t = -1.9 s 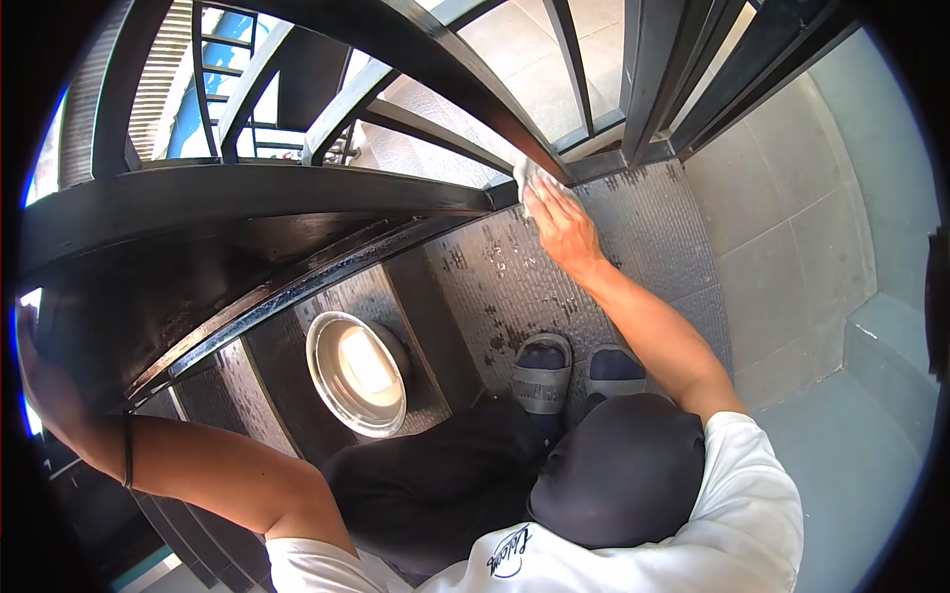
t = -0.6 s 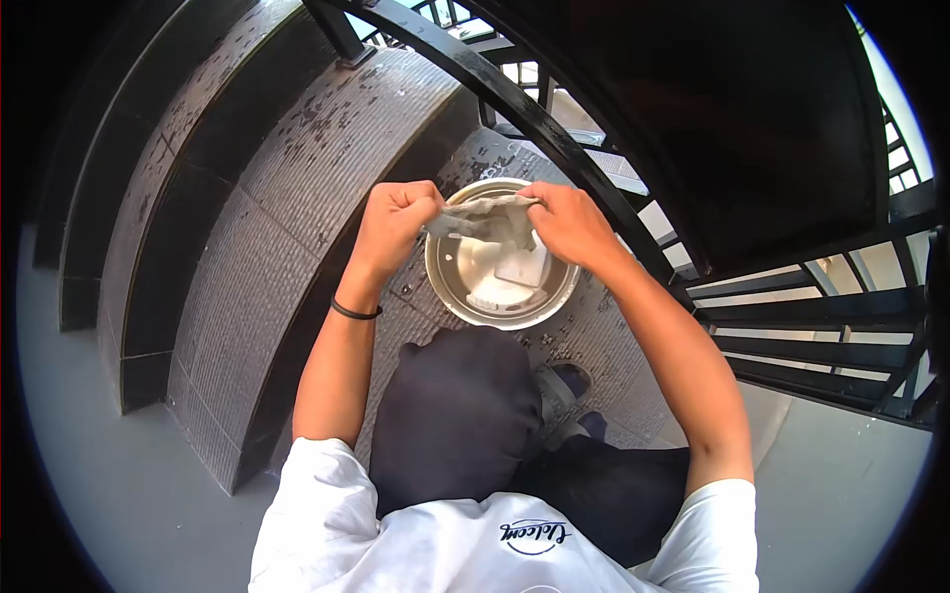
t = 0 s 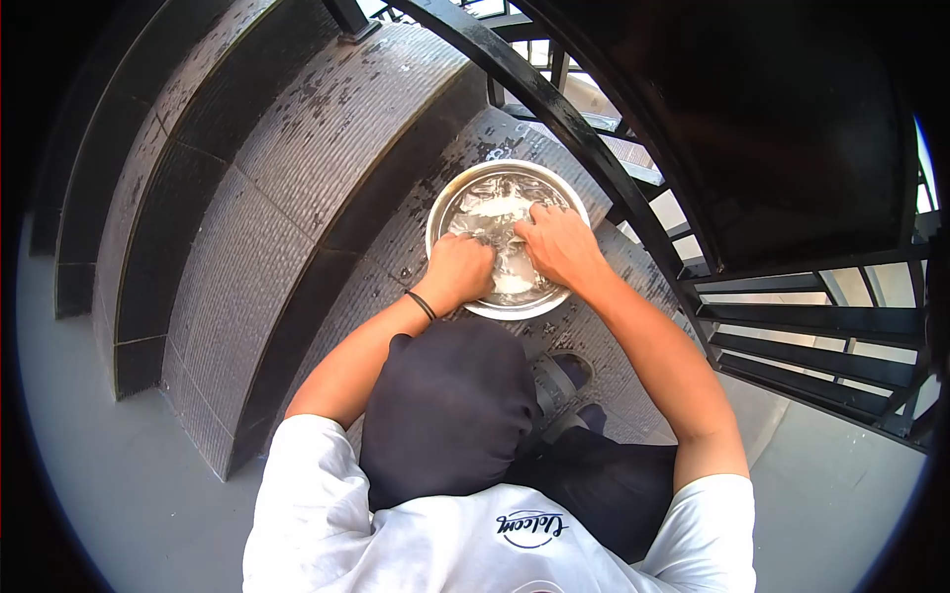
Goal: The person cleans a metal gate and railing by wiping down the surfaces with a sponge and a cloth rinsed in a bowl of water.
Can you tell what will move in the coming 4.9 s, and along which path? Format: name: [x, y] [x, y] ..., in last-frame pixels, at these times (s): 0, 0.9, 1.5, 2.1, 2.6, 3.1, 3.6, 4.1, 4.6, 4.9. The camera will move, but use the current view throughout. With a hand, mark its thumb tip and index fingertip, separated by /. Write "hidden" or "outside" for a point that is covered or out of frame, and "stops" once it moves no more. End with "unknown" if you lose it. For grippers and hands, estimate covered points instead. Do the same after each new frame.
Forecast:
pale grey cleaning cloth: [502, 237] [515, 229] [516, 227] [518, 215] [518, 226] [529, 204] [501, 224] [526, 236] [518, 212] [517, 214]
left hand: [479, 267]/[474, 260] [495, 252]/[484, 242] [488, 236]/[477, 231] [487, 195]/[470, 204] [502, 205]/[484, 164] [519, 212]/[512, 199] [513, 167]/[506, 171] [502, 242]/[538, 201] [505, 214]/[502, 212] [505, 219]/[496, 221]
right hand: [528, 232]/[529, 233] [543, 235]/[543, 233] [555, 227]/[559, 227] [573, 193]/[573, 192] [520, 213]/[525, 195] [563, 193]/[558, 188] [522, 231]/[518, 186] [514, 251]/[512, 239] [518, 235]/[522, 231] [527, 236]/[529, 237]

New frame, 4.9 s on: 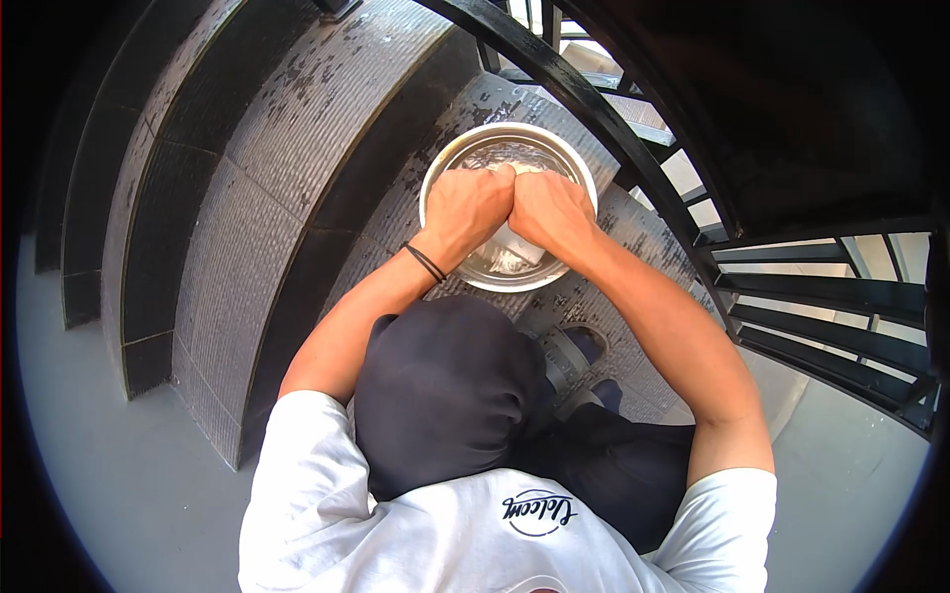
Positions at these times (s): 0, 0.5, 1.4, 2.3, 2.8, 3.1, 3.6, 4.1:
pale grey cleaning cloth: [514, 178] [512, 180] [676, 316] [722, 321] [729, 326] [732, 314] [738, 275] [770, 288]
left hand: [500, 183]/[491, 187] [503, 196]/[491, 193] [687, 324]/[678, 299] [729, 319]/[720, 301] [726, 340]/[738, 342] [711, 350]/[733, 346] [677, 340]/[708, 331] [669, 335]/[698, 324]
right hand: [525, 200]/[528, 202] [523, 205]/[524, 208] [683, 316]/[683, 310] [731, 326]/[715, 339] [735, 334]/[721, 310] [744, 327]/[738, 294] [761, 296]/[759, 270] [791, 301]/[783, 279]

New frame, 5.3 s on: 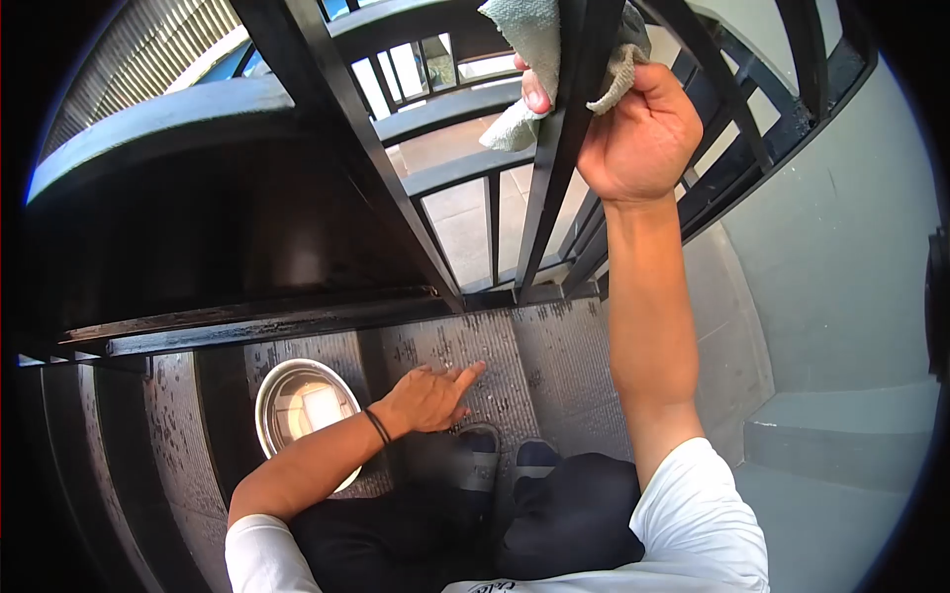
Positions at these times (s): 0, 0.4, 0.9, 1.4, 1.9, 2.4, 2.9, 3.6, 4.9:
pale grey cleaning cloth: [540, 59] [519, 239] [508, 282] [528, 301] [525, 293] [527, 291] [536, 296] [544, 286] [547, 293]
right hand: [648, 62]/[556, 24] [543, 234]/[538, 236] [524, 264]/[510, 266] [529, 311]/[530, 285] [527, 316]/[534, 275] [530, 312]/[537, 268] [536, 318]/[551, 278] [536, 316]/[552, 276] [550, 302]/[555, 285]

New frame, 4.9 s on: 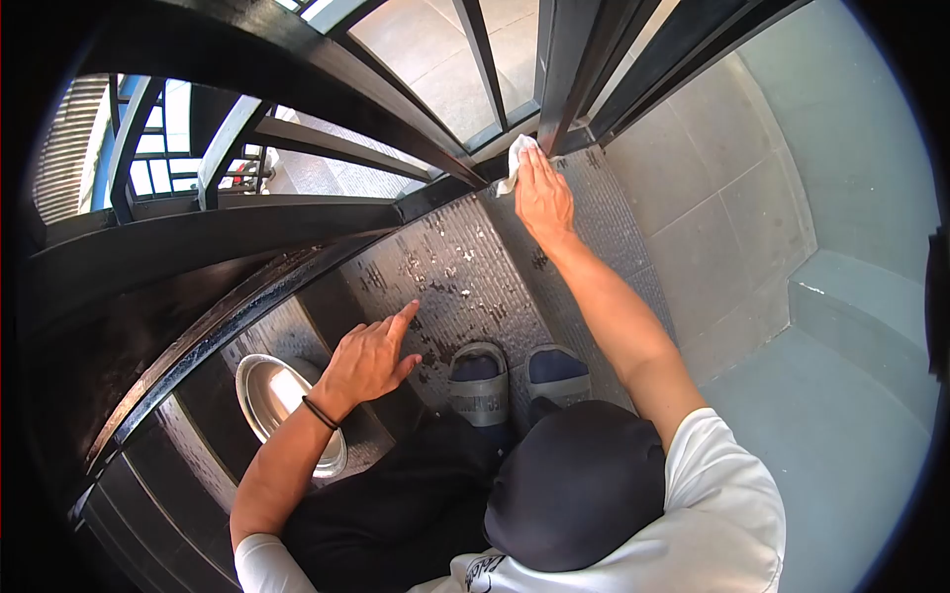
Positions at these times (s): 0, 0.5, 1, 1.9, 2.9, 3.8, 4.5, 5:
pale grey cleaning cloth: [517, 162] [532, 190] [518, 151] [558, 185] [284, 428] [274, 414] [231, 472] [235, 460]
left hand: [416, 357]/[415, 297] [414, 353]/[412, 294] [410, 354]/[407, 295] [402, 352]/[389, 283] [281, 428]/[280, 428] [289, 424]/[282, 421] [220, 476]/[223, 470] [229, 475]/[228, 474]
right hand: [524, 172]/[525, 148] [550, 170]/[552, 164] [520, 166]/[523, 130] [594, 171]/[586, 160] [278, 420]/[273, 414] [267, 407]/[262, 401] [212, 469]/[214, 458] [226, 448]/[233, 432]

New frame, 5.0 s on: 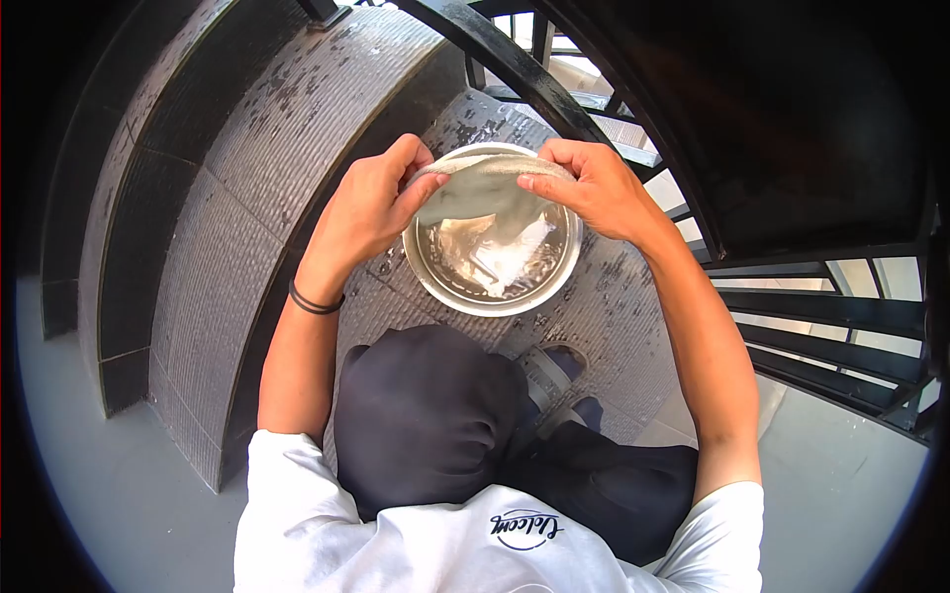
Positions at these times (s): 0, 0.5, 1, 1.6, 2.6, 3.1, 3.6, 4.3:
pale grey cleaning cloth: [487, 188] [486, 181] [496, 200] [492, 202] [485, 212] [555, 222] [720, 339] [768, 411]
left hand: [437, 175]/[423, 169] [463, 208]/[466, 138] [498, 183]/[486, 176] [496, 218]/[512, 139] [479, 215]/[469, 215] [542, 243]/[542, 225] [692, 354]/[693, 327] [771, 398]/[770, 392]
right hand: [521, 179]/[548, 189] [498, 195]/[504, 183] [518, 207]/[507, 209] [479, 234]/[475, 213] [504, 244]/[500, 237] [571, 244]/[562, 251] [728, 365]/[734, 354] [766, 426]/[768, 413]

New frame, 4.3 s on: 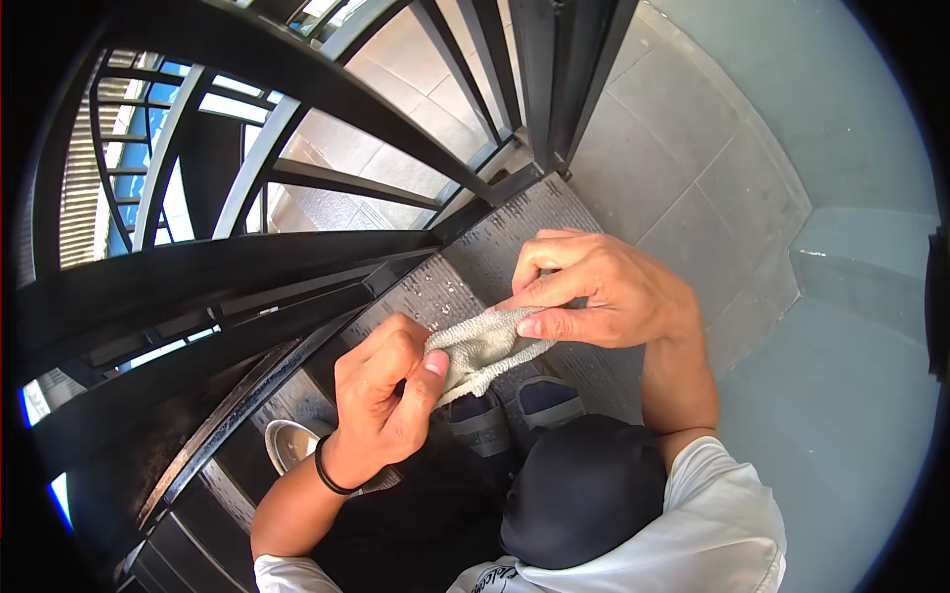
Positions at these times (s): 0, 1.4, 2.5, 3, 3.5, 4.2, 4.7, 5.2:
pale grey cleaning cloth: [482, 347] [354, 135] [262, 156] [382, 149] [406, 175] [394, 154] [415, 155] [473, 184]
left hand: [442, 356]/[414, 376] [361, 195]/[283, 170] [347, 518]/[249, 449] [361, 482]/[284, 371] [390, 441]/[329, 320] [315, 162]/[381, 92] [336, 182]/[390, 150] [473, 365]/[443, 305]
right hand: [529, 337]/[511, 319] [365, 127]/[361, 45] [210, 106]/outside [378, 137]/[386, 92] [398, 167]/[354, 129] [398, 124]/[380, 82] [390, 70]/[417, 109] [448, 119]/[469, 150]

